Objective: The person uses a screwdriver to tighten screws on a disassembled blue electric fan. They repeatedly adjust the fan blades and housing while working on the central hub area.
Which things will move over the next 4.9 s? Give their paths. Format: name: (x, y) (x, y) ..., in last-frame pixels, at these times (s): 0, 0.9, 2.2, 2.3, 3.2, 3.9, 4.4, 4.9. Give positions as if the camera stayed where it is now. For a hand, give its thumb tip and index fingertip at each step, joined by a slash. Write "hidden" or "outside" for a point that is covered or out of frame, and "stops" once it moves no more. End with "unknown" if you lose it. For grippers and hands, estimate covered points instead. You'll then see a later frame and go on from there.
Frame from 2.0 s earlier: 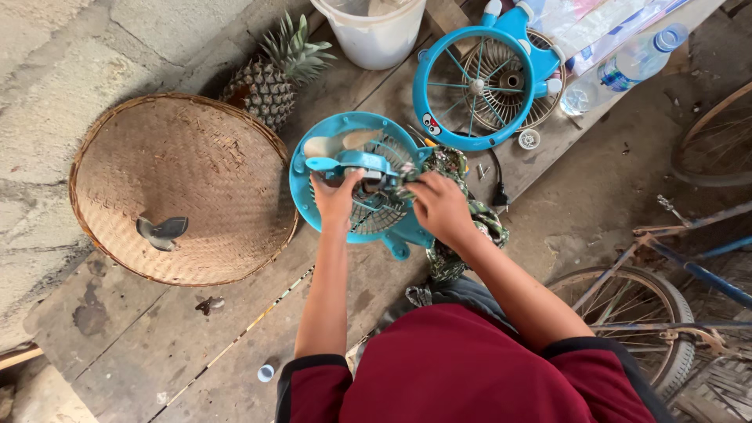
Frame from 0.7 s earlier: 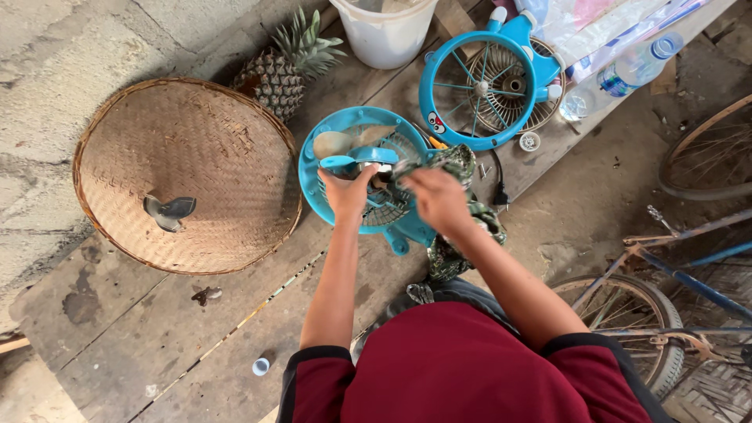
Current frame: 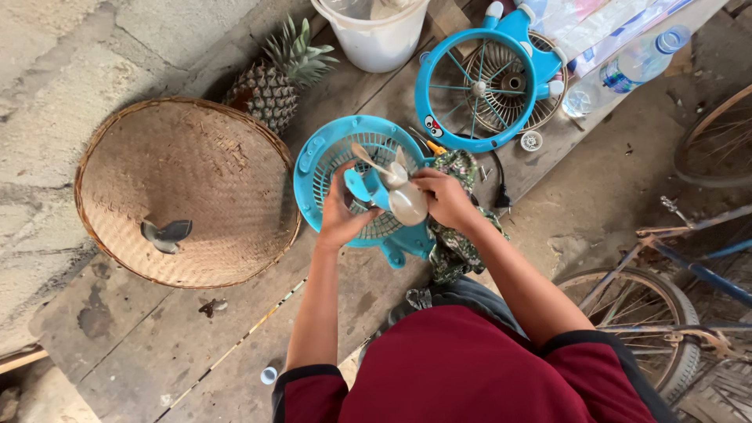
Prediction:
fan motor with blue bracket and beige blades: (383, 188) (381, 180) (389, 199) (391, 197) (378, 174) (374, 173) stops
left hand: (381, 210)/(354, 162) (383, 204)/(369, 168) (375, 219)/(384, 185) (373, 217)/(386, 185) (377, 198)/(360, 161) (377, 195)/(354, 164) (389, 195)/(356, 166) (383, 188)/(346, 160)
right hand: (427, 192)/(410, 183) (416, 201)/(402, 189) (436, 168)/(423, 159) (432, 179)/(412, 171) (430, 202)/(414, 195) (435, 204)/(419, 193) (423, 205)/(404, 188) (418, 215)/(398, 206)

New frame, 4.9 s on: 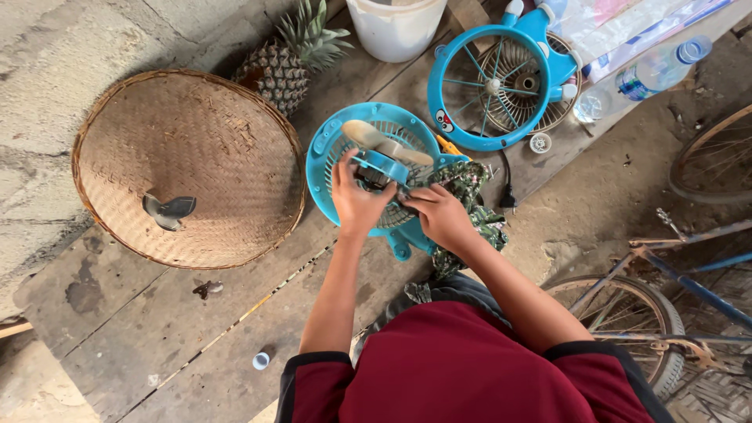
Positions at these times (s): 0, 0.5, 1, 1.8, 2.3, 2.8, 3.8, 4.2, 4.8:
fan motor with blue bracket and beige blades: (382, 162) (369, 167) (374, 163) (377, 178) (389, 194) (385, 197) (401, 207) (404, 199) (401, 205)
dark green floral cloth: (472, 211) (472, 214) (476, 217) (470, 226) (480, 211) (454, 221) (460, 209) (461, 209) (459, 218)
left hand: (391, 182)/(356, 150) (376, 179)/(341, 160) (368, 175)/(344, 157) (372, 203)/(350, 152) (376, 216)/(375, 167) (371, 218)/(371, 177) (381, 216)/(395, 207) (384, 211)/(391, 205) (383, 219)/(391, 213)
right hand: (422, 212)/(404, 201) (427, 204)/(411, 185) (431, 205)/(419, 196) (467, 195)/(455, 188) (500, 170)/(500, 168) (454, 211)/(441, 190) (419, 189)/(409, 185) (414, 162)/(424, 151) (414, 168)/(414, 163)

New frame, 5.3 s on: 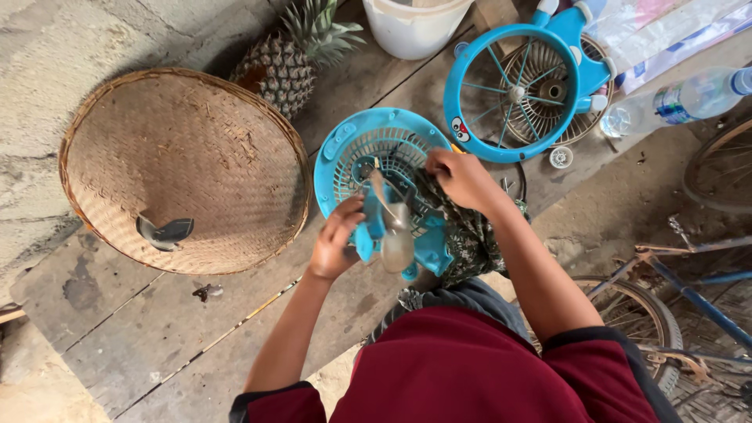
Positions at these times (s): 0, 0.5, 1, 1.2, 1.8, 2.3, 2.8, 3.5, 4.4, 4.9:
fan motor with blue bracket and beige blades: (383, 223) (358, 185) (348, 159) (346, 160) (341, 157) (357, 155) (358, 152) stops
dark green floral cloth: (466, 231) (471, 237) (487, 228) (490, 224) (490, 225) (476, 245) (471, 272) (482, 240) (484, 234) (483, 232)
left hand: (369, 241)/(363, 215) (368, 210)/(326, 190) (357, 179)/(319, 167) (355, 178)/(317, 168) (355, 175)/(317, 165) (373, 177)/(327, 158) (373, 175)/(324, 154) (374, 171)/(327, 152) (370, 167)/(327, 152) (366, 168)/(321, 152)
right hand: (438, 173)/(432, 168) (447, 177)/(446, 171) (425, 207)/(402, 192) (422, 210)/(420, 208) (425, 197)/(406, 194) (448, 205)/(456, 190) (452, 221)/(455, 199) (422, 201)/(418, 196) (410, 202)/(392, 196) (419, 183)/(415, 179)

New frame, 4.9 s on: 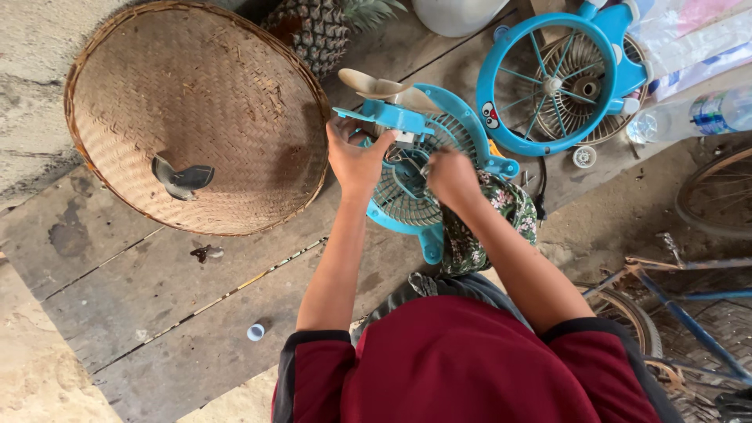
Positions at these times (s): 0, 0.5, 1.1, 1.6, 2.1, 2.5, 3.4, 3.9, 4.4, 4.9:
fan motor with blue bracket and beige blades: (388, 112) (387, 110) (386, 110) (388, 110) (390, 109) (389, 113) (392, 127) (395, 136) (416, 144) (416, 147)
dark green floral cloth: (492, 219) (492, 218) (489, 223) (478, 225) (487, 226) (481, 229) (482, 235) (481, 230) (500, 235) (505, 238)
left hand: (393, 132)/(347, 110) (390, 130)/(345, 111) (390, 131)/(343, 109) (393, 133)/(346, 106) (394, 129)/(348, 104) (391, 130)/(347, 114) (389, 145)/(341, 121) (396, 154)/(353, 128) (421, 167)/(380, 135) (422, 173)/(384, 151)
right hand: (435, 161)/(431, 157) (424, 174)/(405, 159) (434, 176)/(417, 170) (441, 176)/(429, 166) (436, 201)/(419, 195) (438, 176)/(434, 165) (454, 174)/(456, 167) (450, 159)/(449, 157) (448, 180)/(455, 173) (454, 183)/(461, 178)

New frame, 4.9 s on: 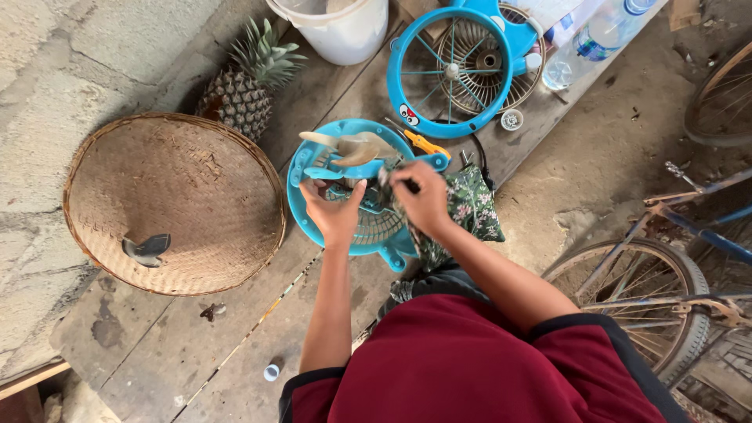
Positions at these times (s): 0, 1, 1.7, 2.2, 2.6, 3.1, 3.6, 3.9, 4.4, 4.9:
fan motor with blue bracket and beige blades: (349, 165) (337, 161) (340, 163) (331, 161) (333, 165) stops
dark green floral cloth: (461, 211) (458, 205) (461, 204) (447, 206) (431, 206) stops
left hand: (364, 183)/(324, 178) (343, 178)/(307, 172) (342, 179)/(312, 178) (335, 181)/(303, 176) (339, 181)/(304, 175) (339, 181)/(296, 175) (339, 184)/(287, 174) (336, 184)/(288, 174) stops
right hand: (393, 181)/(395, 174) (389, 186)/(391, 181) (390, 180)/(390, 177) (381, 178)/(382, 179) stops

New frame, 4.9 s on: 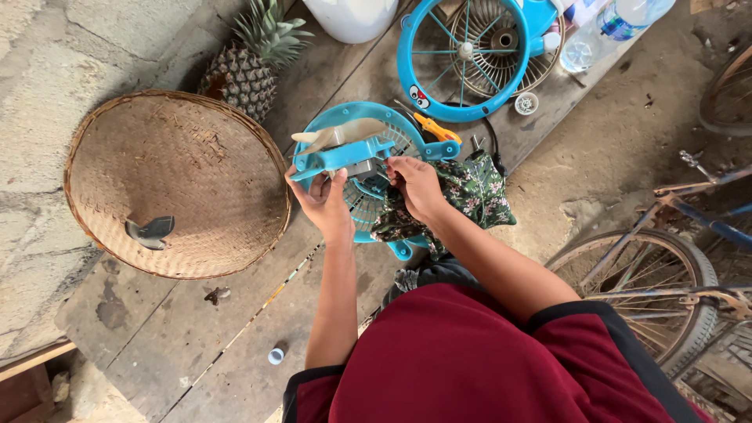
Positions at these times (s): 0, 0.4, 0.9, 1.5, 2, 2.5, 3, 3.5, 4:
orange-handled screwdriver: (434, 127) (434, 127) (434, 127) (434, 127) (434, 127) (434, 127) (434, 127) (433, 131) (483, 69)
left hand: (344, 174)/(297, 162) (346, 174)/(301, 162) (343, 177)/(297, 164) (345, 177)/(300, 165) (343, 181)/(295, 168) (344, 183)/(296, 156) (337, 181)/(299, 137) (324, 186)/(292, 138) (326, 185)/(289, 138)
right hand: (392, 161)/(390, 163) (394, 162)/(392, 164) (393, 166)/(390, 167) (395, 165)/(392, 167) (397, 166)/(392, 167) (393, 176)/(390, 161) (416, 173)/(418, 167) (447, 152)/(457, 140) (505, 78)/(517, 65)

